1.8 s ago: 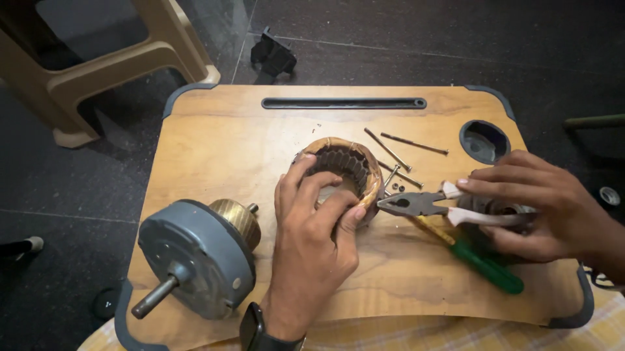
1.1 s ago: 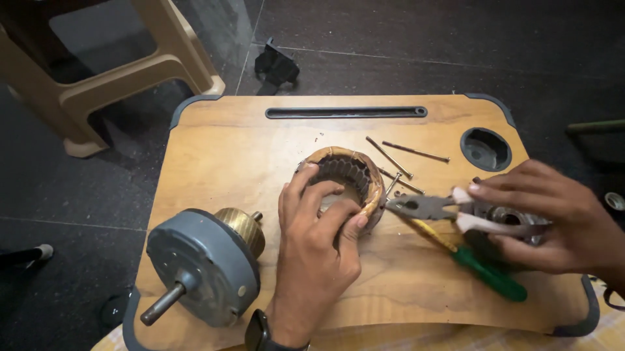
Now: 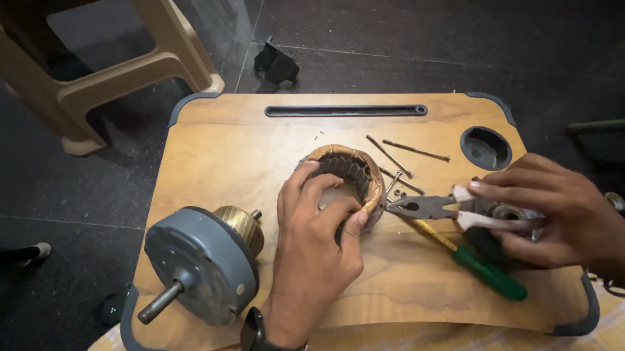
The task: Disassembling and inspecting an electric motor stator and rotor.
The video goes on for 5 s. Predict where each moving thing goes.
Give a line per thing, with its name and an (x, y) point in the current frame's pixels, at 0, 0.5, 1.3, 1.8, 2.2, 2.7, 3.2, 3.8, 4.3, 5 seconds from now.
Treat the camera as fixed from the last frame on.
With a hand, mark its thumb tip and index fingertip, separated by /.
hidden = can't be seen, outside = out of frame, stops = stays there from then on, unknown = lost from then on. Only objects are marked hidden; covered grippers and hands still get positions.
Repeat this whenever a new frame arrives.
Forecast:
pliers with pale pink handles: (455, 208) (463, 202) (452, 180) (452, 176) (455, 168) (445, 183) (451, 179) (445, 187) (453, 177) (445, 191)
copper-wound stator ring: (341, 187) (340, 188) (346, 163) stops
left hand: (357, 218)/(357, 208) (364, 218)/(356, 199) (377, 178)/(332, 120) (380, 176)/(328, 118) (379, 172)/(324, 118) (376, 171)/(324, 117) stops
right hand: (508, 234)/(479, 185) (511, 232)/(487, 182) (496, 205)/(478, 163) (498, 205)/(478, 161) (492, 202)/(480, 157) (492, 212)/(473, 166) (496, 209)/(481, 160) (493, 216)/(477, 165) (494, 220)/(478, 170) (488, 231)/(473, 182)

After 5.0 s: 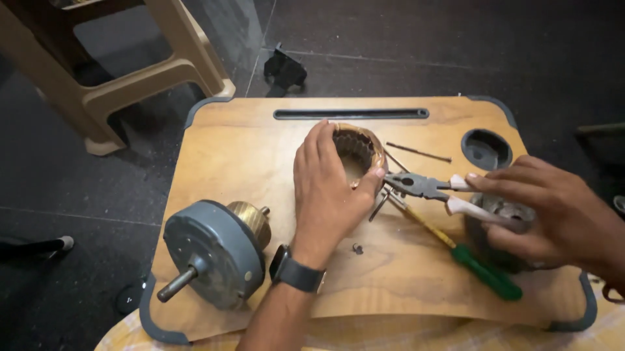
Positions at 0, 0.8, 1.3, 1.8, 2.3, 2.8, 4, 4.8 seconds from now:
pliers with pale pink handles: (448, 192) (442, 228) (440, 223) (447, 220) (449, 216) (454, 241) (399, 146) (392, 145)
left hand: (377, 171)/(327, 122) (380, 170)/(329, 120) (377, 169)/(326, 121) (378, 171)/(329, 123) (378, 171)/(328, 123) (378, 169)/(324, 122) (391, 186)/(309, 124) (328, 196)/(315, 178)
right hand: (491, 231)/(476, 183) (482, 255)/(462, 263) (472, 242)/(460, 256) (475, 235)/(474, 257) (471, 225)/(486, 254) (477, 266)/(468, 245) (407, 165)/(416, 138) (369, 192)/(366, 168)

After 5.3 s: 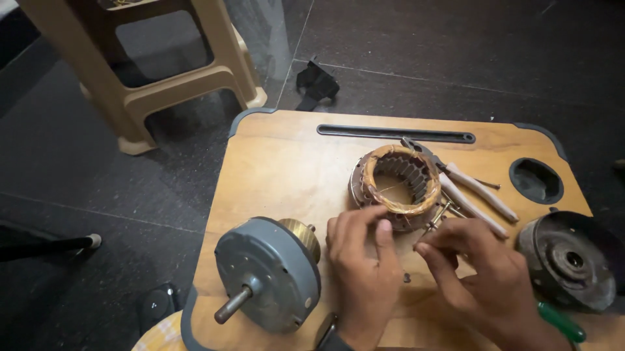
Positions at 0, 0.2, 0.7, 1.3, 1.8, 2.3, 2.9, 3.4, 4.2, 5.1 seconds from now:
left hand: (384, 223)/(380, 209) (409, 241)/(416, 220) (408, 232)/(408, 218) (405, 233)/(406, 219) (396, 226)/(394, 213) (396, 226)/(394, 213) (426, 212)/(426, 198) (414, 208)/(413, 194) (418, 191)/(416, 177) (422, 193)/(422, 179)
right hand: (421, 253)/(433, 233) (432, 253)/(461, 237) (453, 171)/(454, 159) (485, 185)/(476, 188) (480, 266)/(474, 259) (437, 300)/(436, 298) (500, 221)/(499, 210) (418, 212)/(421, 204) (426, 184)/(434, 168) (419, 202)/(420, 176)

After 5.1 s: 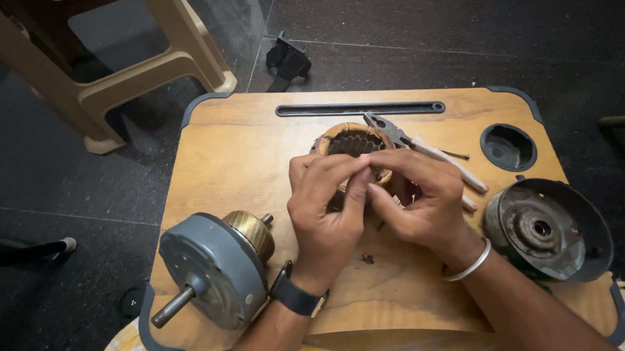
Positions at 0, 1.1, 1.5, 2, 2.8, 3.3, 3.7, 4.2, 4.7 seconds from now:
left hand: (369, 173)/(366, 159) (362, 174)/(360, 166) (367, 178)/(364, 169) (370, 177)/(364, 169) (370, 177)/(368, 169) (367, 174)/(366, 170) (368, 173)/(365, 169) (365, 177)/(364, 174) (369, 179)/(366, 174)
right hand: (373, 182)/(370, 154) (378, 161)/(380, 150) (380, 159)/(380, 149) (389, 157)/(383, 143) (387, 170)/(385, 165) (380, 173)/(376, 160) (374, 172)/(378, 163) (370, 173)/(379, 171) (387, 175)/(377, 183)

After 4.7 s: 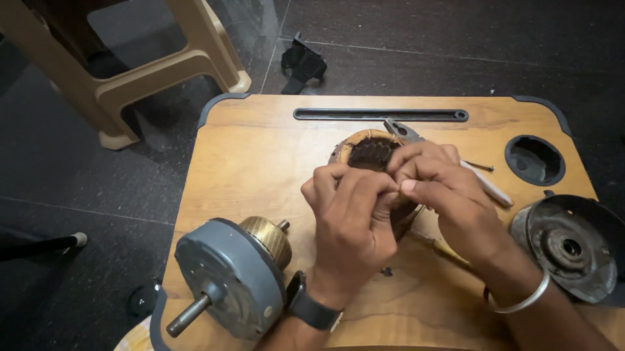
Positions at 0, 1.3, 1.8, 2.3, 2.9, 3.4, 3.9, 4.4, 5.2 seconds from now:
left hand: (393, 189)/(391, 185) (385, 190)/(384, 186) (387, 198)/(391, 189) (402, 203)/(407, 190) (401, 201)/(398, 190) (398, 200)/(393, 188) (399, 200)/(384, 205) (393, 195)/(376, 171) (393, 222)/(384, 191)
right hand: (410, 185)/(399, 192) (400, 195)/(404, 187) (405, 193)/(409, 188) (417, 186)/(418, 182) (417, 192)/(419, 191) (411, 194)/(415, 193) (414, 185)/(417, 182) (398, 174)/(400, 164) (430, 192)/(428, 180)

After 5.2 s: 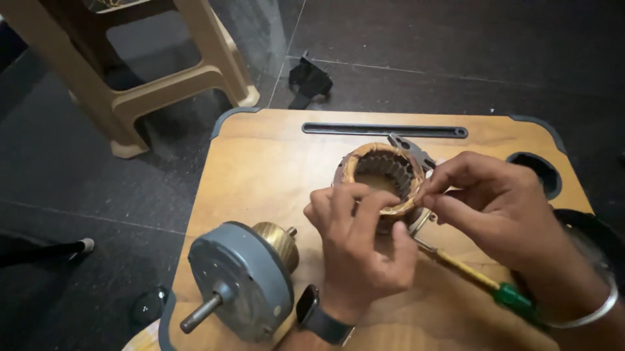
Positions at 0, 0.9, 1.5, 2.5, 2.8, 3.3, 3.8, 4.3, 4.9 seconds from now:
copper-wound stator ring: (381, 183) (382, 180) (382, 180) (379, 182) (379, 183) (380, 187) (381, 193) stops
rotor with blue-grey end cover and shaft: (243, 278) (243, 278) (243, 278) (243, 278) (243, 278) (243, 278) (243, 278) (238, 266) (256, 222)
left hand: (399, 226)/(391, 197) (419, 218)/(420, 210) (414, 215)/(410, 208) (416, 213)/(409, 202) (429, 218)/(414, 205) unknown
right hand: (435, 200)/(433, 188) (444, 214)/(444, 206) (434, 189)/(441, 185) (426, 183)/(431, 170) (493, 172)/(497, 160) (420, 239)/(446, 173) (373, 253)/(411, 135) (382, 256)/(423, 144) (387, 265)/(419, 146)

